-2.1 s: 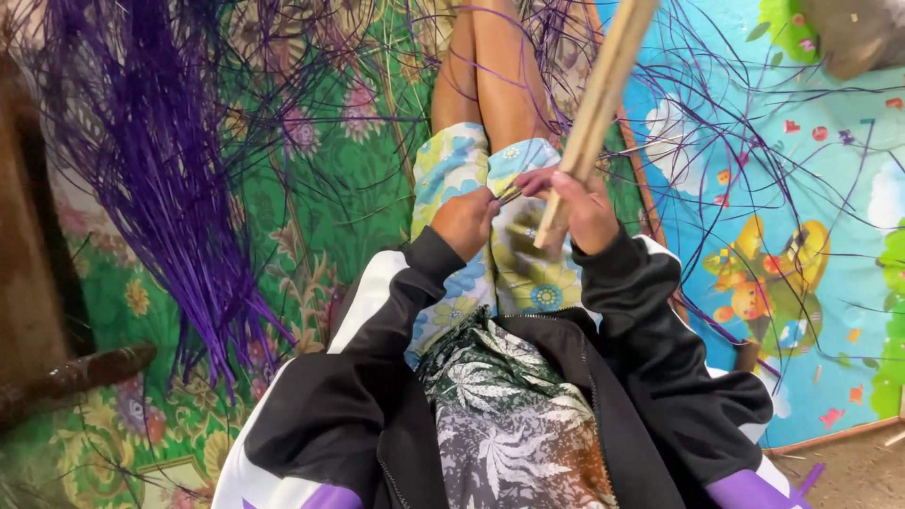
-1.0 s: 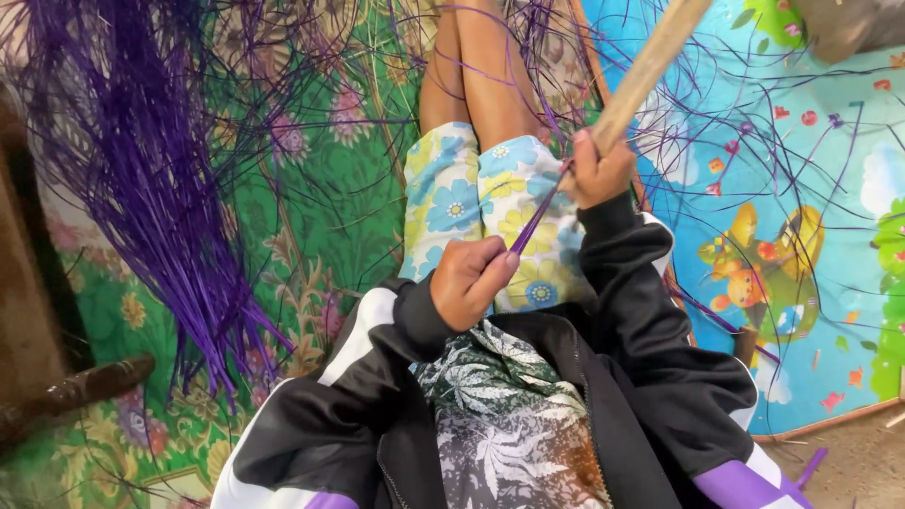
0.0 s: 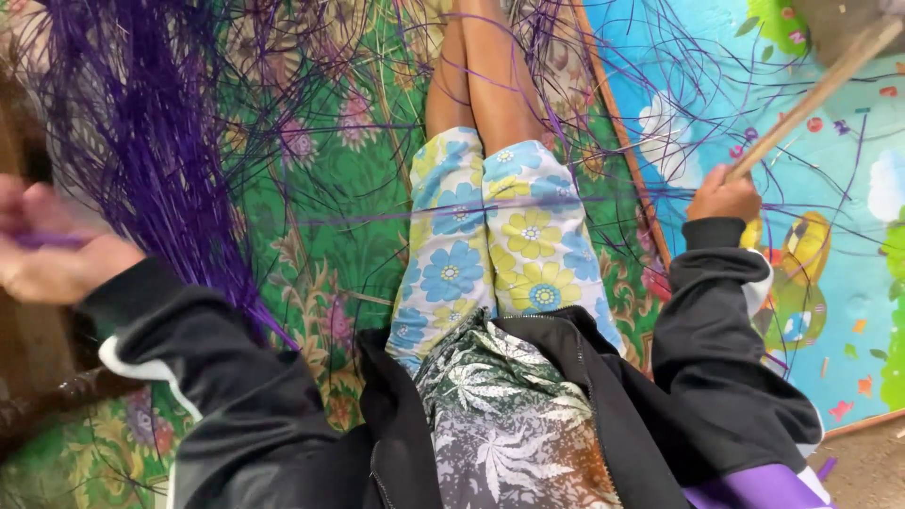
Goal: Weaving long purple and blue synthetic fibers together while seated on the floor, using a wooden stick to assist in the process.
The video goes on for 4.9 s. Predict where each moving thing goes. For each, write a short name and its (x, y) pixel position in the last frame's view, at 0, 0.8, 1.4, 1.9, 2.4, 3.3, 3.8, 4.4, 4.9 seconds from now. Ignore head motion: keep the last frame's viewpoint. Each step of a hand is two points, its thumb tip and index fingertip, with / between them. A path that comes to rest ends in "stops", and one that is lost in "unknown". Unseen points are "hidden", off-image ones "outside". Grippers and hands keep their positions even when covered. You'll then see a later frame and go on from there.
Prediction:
wooden stick: (809, 99) (542, 95) (703, 88) (846, 144) hidden hidden hidden (644, 50) (663, 71)
small bunch of purple fibers: (382, 216) (552, 185) (551, 234) (412, 231) (46, 186) (508, 241) (138, 195) (233, 362) hidden
left hand: outside (521, 220)/(517, 218) (520, 256)/(512, 279) (158, 270)/(179, 276) (37, 210)/(54, 205) (395, 176)/(402, 179) (156, 197)/(128, 209) (218, 344)/(215, 335) (264, 272)/(247, 274)
right hand: (724, 164)/(723, 183) (527, 179)/(543, 189) (636, 147)/(640, 158) (787, 162)/(784, 177) (892, 190)/(892, 177) unknown

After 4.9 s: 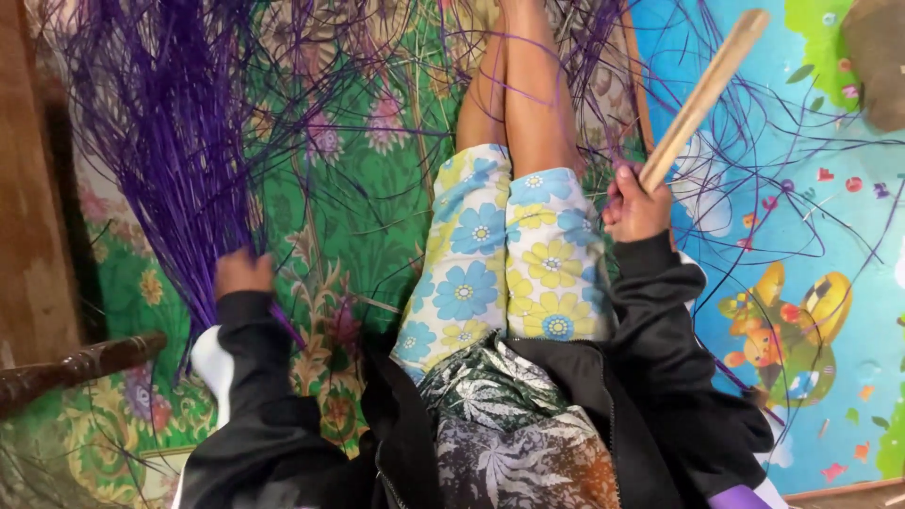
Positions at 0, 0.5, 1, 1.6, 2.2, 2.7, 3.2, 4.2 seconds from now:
wooden stick: (700, 103) (640, 272) (836, 118) (793, 86) (755, 57) (659, 87) (687, 92) (654, 120)
small bunch of purple fibers: (597, 40) (597, 40) (634, 72) outside (662, 118) (563, 197) (577, 220) (577, 186)
left hand: (274, 254)/(257, 254) (572, 223)/(582, 193) (558, 327)/(568, 323) (560, 307)/(578, 278) (567, 202)/(568, 177) (553, 215)/(556, 207) (555, 243)/(568, 233) (548, 212)/(548, 213)
right hand: (621, 167)/(622, 167) (611, 350)/(602, 324) (734, 132)/(734, 122) outside (644, 139)/(649, 134) (568, 177)/(583, 172) (598, 169)/(606, 162) (576, 191)/(572, 201)

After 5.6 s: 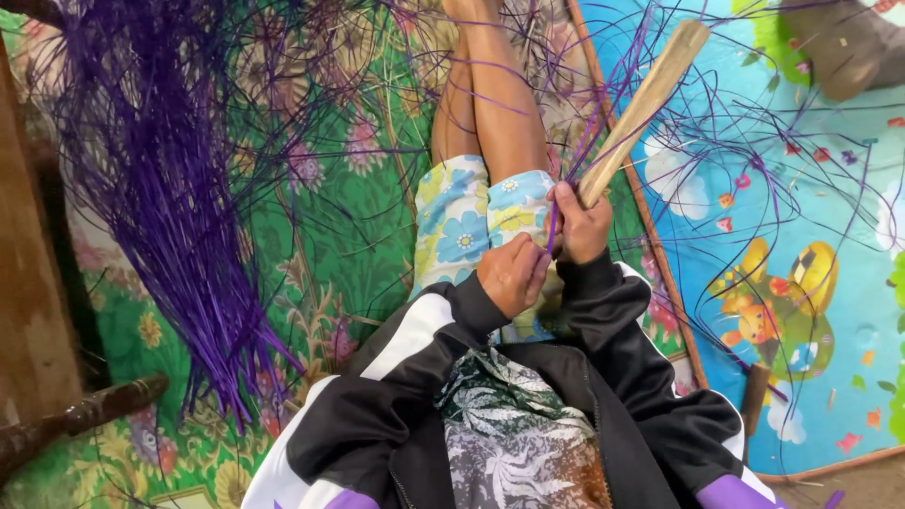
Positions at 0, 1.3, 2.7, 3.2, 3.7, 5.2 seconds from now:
wooden stick: (641, 113) (872, 211) (781, 143) (810, 253) (724, 293) hidden
small bunch of purple fibers: (554, 219) (448, 202) (563, 189) (110, 207) (596, 207) (569, 188)
left hand: (551, 256)/(540, 259) (96, 218)/(114, 234) (463, 184)/(465, 183) (123, 215)/(119, 215) (526, 223)/(530, 227) (521, 209)/(527, 221)
right hand: (564, 182)/(553, 199) (817, 189)/(807, 188) (720, 158)/(702, 171) (844, 245)/(765, 243) (689, 292)/(665, 294) unknown

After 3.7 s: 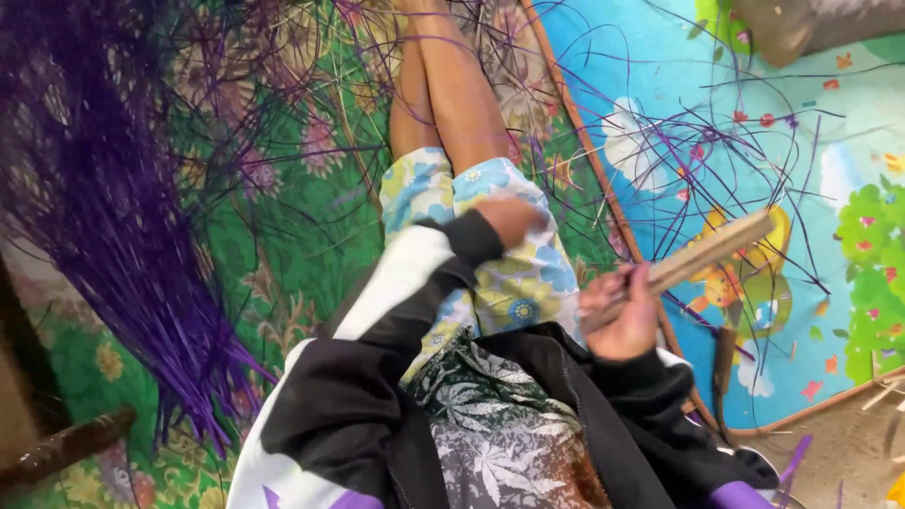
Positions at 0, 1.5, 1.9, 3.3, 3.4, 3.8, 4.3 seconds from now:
wooden stick: (686, 264) hidden (759, 230) (607, 98) (631, 103) (759, 106) (574, 134)
small bunch of purple fibers: (559, 191) (526, 177) (516, 190) (520, 239) (516, 256) (505, 266) (499, 230)
left hand: (492, 213)/(496, 217) (481, 202)/(488, 213) (488, 207)/(494, 223) (497, 282)/(490, 305) (489, 292)/(484, 318) (437, 311)/(433, 327) (466, 246)/(453, 269)

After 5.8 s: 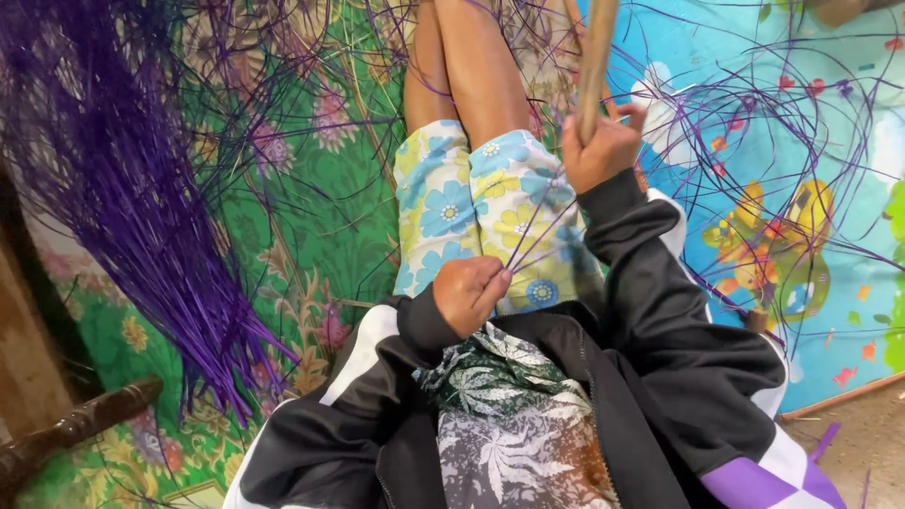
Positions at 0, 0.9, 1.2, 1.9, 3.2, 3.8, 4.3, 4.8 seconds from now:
wooden stick: (594, 64) (736, 101) (659, 178) (690, 55) (452, 192) (595, 54) (827, 53) (459, 137)
small bunch of purple fibers: (534, 233) (502, 177) (519, 215) (539, 215) (495, 243) (523, 202) (527, 248) (496, 244)
left hand: (510, 271)/(492, 290) (468, 207)/(467, 229) (500, 224)/(496, 246) (505, 253)/(495, 277) (495, 230)/(483, 248) (496, 235)/(486, 258) (439, 286)/(435, 304) (495, 241)/(483, 246)
right hand: (563, 116)/(578, 132) (633, 162)/(607, 186) (543, 223)/(532, 235) (594, 115)/(604, 122) (482, 203)/(494, 210) (560, 110)/(575, 129) (769, 96)/(766, 100) (497, 218)/(499, 201)

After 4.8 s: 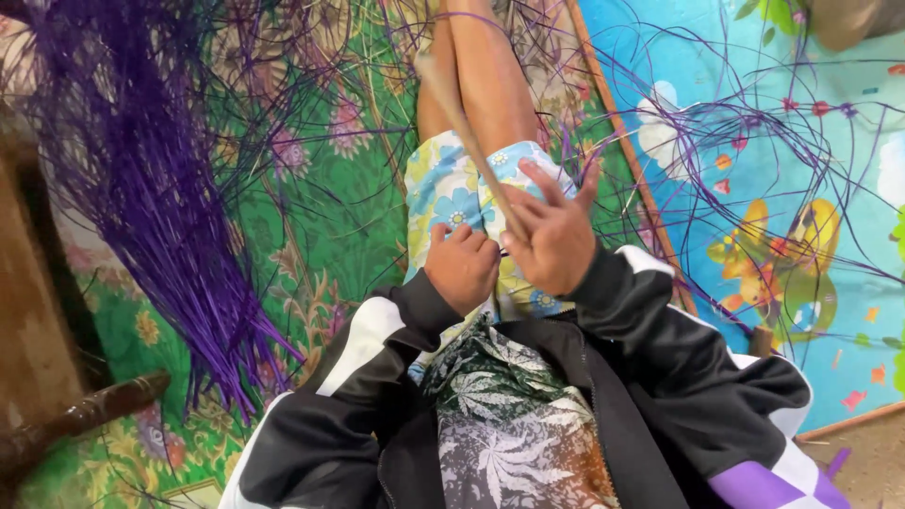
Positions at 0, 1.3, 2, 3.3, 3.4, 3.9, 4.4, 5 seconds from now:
wooden stick: (471, 146) (509, 114) (786, 57) (517, 67) (515, 63) (484, 78) (593, 63) (875, 44)
small bunch of purple fibers: (503, 252) (510, 251) (525, 222) (510, 192) (507, 198) (496, 199) (539, 222) (484, 236)
left hand: (502, 248)/(490, 253) (518, 255)/(499, 269) (385, 297)/(371, 300) (502, 206)/(500, 197) (507, 210)/(501, 197) (496, 200)/(496, 209) (517, 222)/(510, 233) (412, 257)/(417, 255)
right hand: (505, 226)/(507, 209) (500, 195)/(513, 203) (719, 107)/(722, 103) (506, 149)/(526, 154) (502, 152)/(519, 154) (493, 154)/(516, 170) (559, 114)/(571, 131) (820, 60)/(836, 54)

